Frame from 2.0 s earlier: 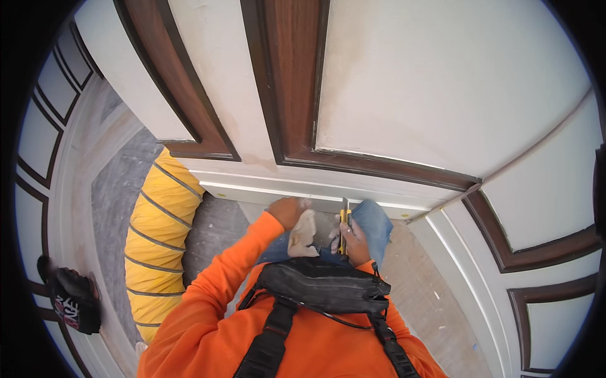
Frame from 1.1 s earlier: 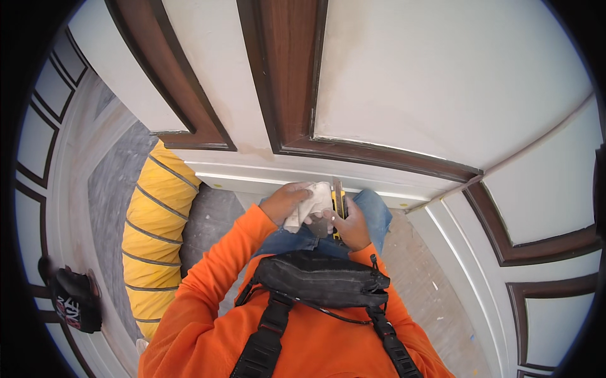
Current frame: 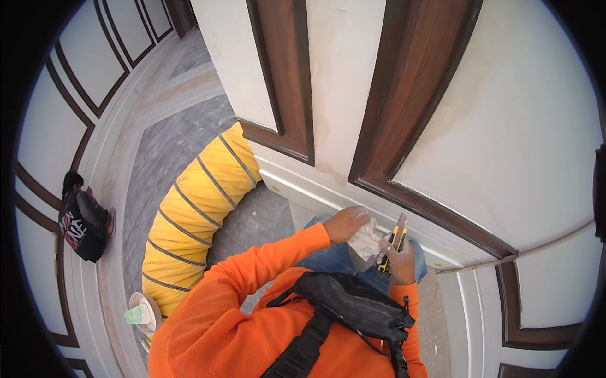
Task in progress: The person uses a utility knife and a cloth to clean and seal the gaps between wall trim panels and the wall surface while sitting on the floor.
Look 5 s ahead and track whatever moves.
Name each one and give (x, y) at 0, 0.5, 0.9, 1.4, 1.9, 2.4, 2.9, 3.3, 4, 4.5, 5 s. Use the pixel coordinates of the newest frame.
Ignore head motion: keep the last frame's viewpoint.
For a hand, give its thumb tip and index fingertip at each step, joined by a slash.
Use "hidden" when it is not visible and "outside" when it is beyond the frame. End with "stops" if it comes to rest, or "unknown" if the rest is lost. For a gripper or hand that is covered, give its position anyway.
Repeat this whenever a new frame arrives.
yellow and black utility knife: (394, 244) (401, 233) (412, 232) (370, 251) (381, 256) (371, 260) (375, 253) (381, 247) (381, 230) hidden hidden
off-white cloth rag: (365, 240) (369, 241) (377, 238) (363, 231) (350, 225) (386, 234) (385, 232) (382, 229) (379, 216) (379, 202) (382, 199)
left hand: (370, 218)/(366, 221) (371, 226)/(369, 232) (371, 215)/(373, 222) (377, 208)/(382, 216) (371, 206)/(371, 209) (386, 237)/(386, 235) (385, 228)/(383, 226) (386, 222)/(382, 221) (385, 189)/(392, 195) (378, 184)/(387, 189) (376, 185)/(385, 188)
right hand: (382, 240)/(386, 240) (390, 230)/(393, 231) (401, 227)/(402, 227) (360, 257)/(360, 253) (384, 242)/(375, 235) (375, 243)/(369, 237) (381, 239)/(372, 233) (400, 224)/(404, 207) (393, 204)/(384, 198) (385, 199)/(382, 196) (389, 195)/(386, 198)

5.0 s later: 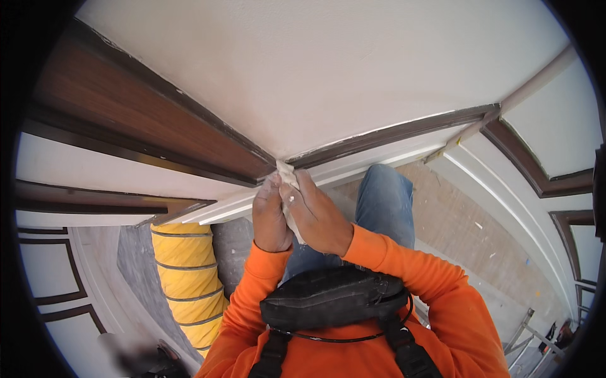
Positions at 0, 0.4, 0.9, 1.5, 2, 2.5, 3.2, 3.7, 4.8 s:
yellow and black utility knife: hidden hidden (310, 219) (302, 219) (315, 217) (333, 221) hidden hidden (319, 158)
off-white cloth rag: (290, 189) (285, 187) (298, 199) (289, 205) (299, 205) (314, 208) (307, 161) (298, 156) (300, 159)
left hand: (273, 178)/(287, 166) (268, 174)/(286, 164) (284, 177)/(298, 174) (278, 174)/(293, 172) (285, 173)/(297, 170) (299, 185)/(305, 180) (297, 183)/(302, 178) (295, 179)/(301, 176) unknown
right hand: (288, 187)/(292, 187) (285, 184)/(286, 184) (300, 184)/(293, 185) (299, 174)/(283, 181) (305, 170)/(287, 184) (317, 191)/(311, 202) (318, 171)/(323, 149) (324, 159)/(316, 142) (304, 163)/(326, 148)

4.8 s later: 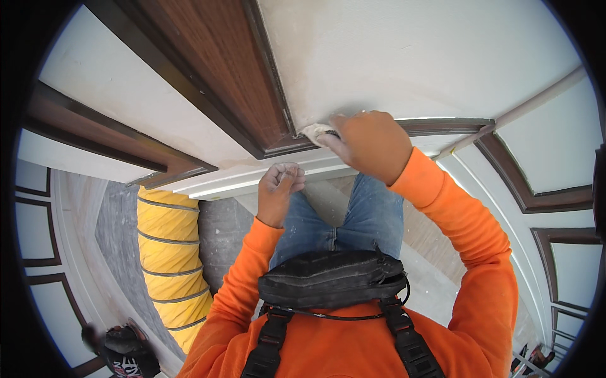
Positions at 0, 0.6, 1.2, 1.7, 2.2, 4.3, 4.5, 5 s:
off-white cloth rag: (317, 133) (312, 148) (316, 139) (322, 133) (332, 133) (315, 129) (332, 126) (336, 126)
right hand: (322, 137)/(342, 128) (312, 157)/(329, 151) (320, 143)/(337, 141) (325, 139)/(340, 132) (334, 138)/(346, 126) (337, 124)/(331, 118) (352, 124)/(347, 115) (355, 123)/(347, 114)

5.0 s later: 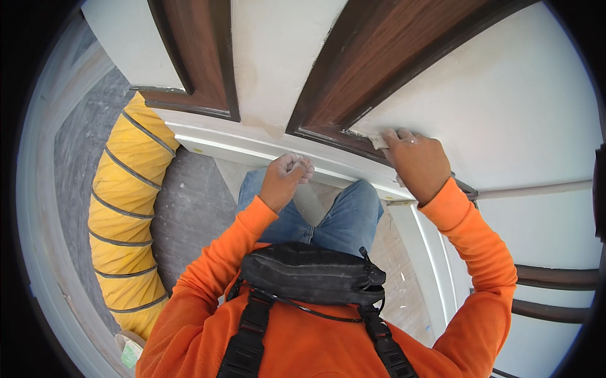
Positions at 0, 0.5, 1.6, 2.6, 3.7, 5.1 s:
off-white cloth rag: (378, 141) (371, 138) (370, 136) (368, 136) (384, 147) (343, 217)
left hand: (306, 160)/(309, 165) (308, 161)/(311, 167) (307, 163)/(311, 168) (310, 162)/(314, 168) (308, 165)/(311, 168) (336, 188)/(335, 187)
right hand: (395, 147)/(392, 136) (382, 144)/(385, 133) (389, 144)/(385, 134) (386, 142)/(384, 135) (396, 149)/(393, 140) (342, 227)/(346, 216)

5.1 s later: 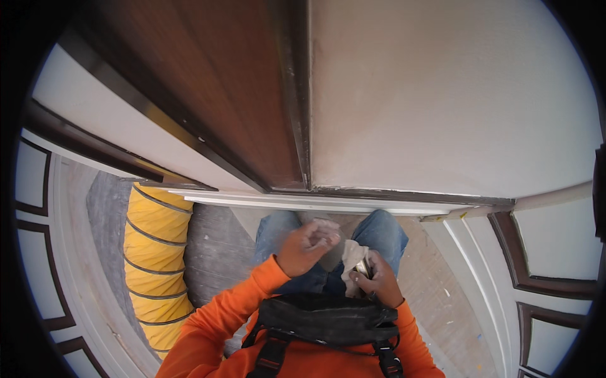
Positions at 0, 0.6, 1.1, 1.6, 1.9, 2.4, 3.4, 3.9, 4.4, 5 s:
yellow and black utility knife: (363, 268) (344, 262) (349, 270) (359, 269) (340, 263) (368, 231) (344, 189) (355, 234) (349, 251) (319, 246)
off-white cloth rag: (353, 261) (332, 258) (335, 258) (346, 255) (325, 255) (268, 231) (301, 232) (303, 225) (296, 238) (291, 247)
left hand: (333, 238)/(335, 234) (321, 236)/(325, 237) (324, 234)/(319, 197) (342, 248)/(338, 220) (326, 253)/(324, 239) (267, 209)/(269, 206) (302, 206)/(303, 203) (302, 207)/(305, 206) (284, 196)/(292, 198) (301, 221)/(306, 199)
right hand: (351, 274)/(357, 258) (334, 276)/(346, 244) (338, 276)/(345, 251) (344, 276)/(353, 247) (330, 278)/(341, 241) (362, 243)/(370, 220) (361, 196)/(351, 183) (345, 233)/(355, 216) (349, 228)/(330, 235) (318, 211)/(302, 217)

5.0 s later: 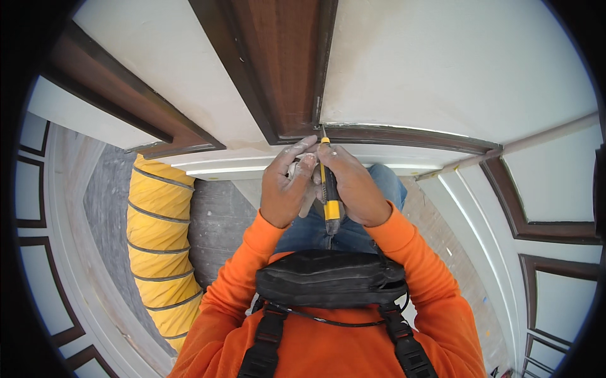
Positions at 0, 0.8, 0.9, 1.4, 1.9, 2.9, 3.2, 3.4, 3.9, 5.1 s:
yellow and black utility knife: (329, 181) (332, 181) (331, 181) (340, 182) (338, 183) (335, 182) (330, 181) (336, 183) (344, 182) (336, 183)
off-white cloth rag: (302, 185) (302, 170) (301, 171) (312, 172) (314, 171) (313, 170) (306, 170) (315, 170) (323, 171) (318, 173)
left hand: (311, 158)/(313, 140) (320, 162)/(317, 143) (319, 162)/(317, 143) (331, 164)/(331, 142) (329, 165)/(330, 142) (328, 164)/(330, 142) (322, 165)/(324, 142) (329, 165)/(332, 142) (336, 164)/(339, 143) (329, 163)/(334, 144)
right hand: (325, 147)/(310, 157) (329, 147)/(315, 159) (329, 148)/(314, 161) (340, 150)/(328, 163) (340, 150)/(326, 162) (338, 146)/(327, 155) (332, 147)/(321, 157) (341, 146)/(328, 154) (350, 149)/(336, 154) (339, 149)/(328, 153)

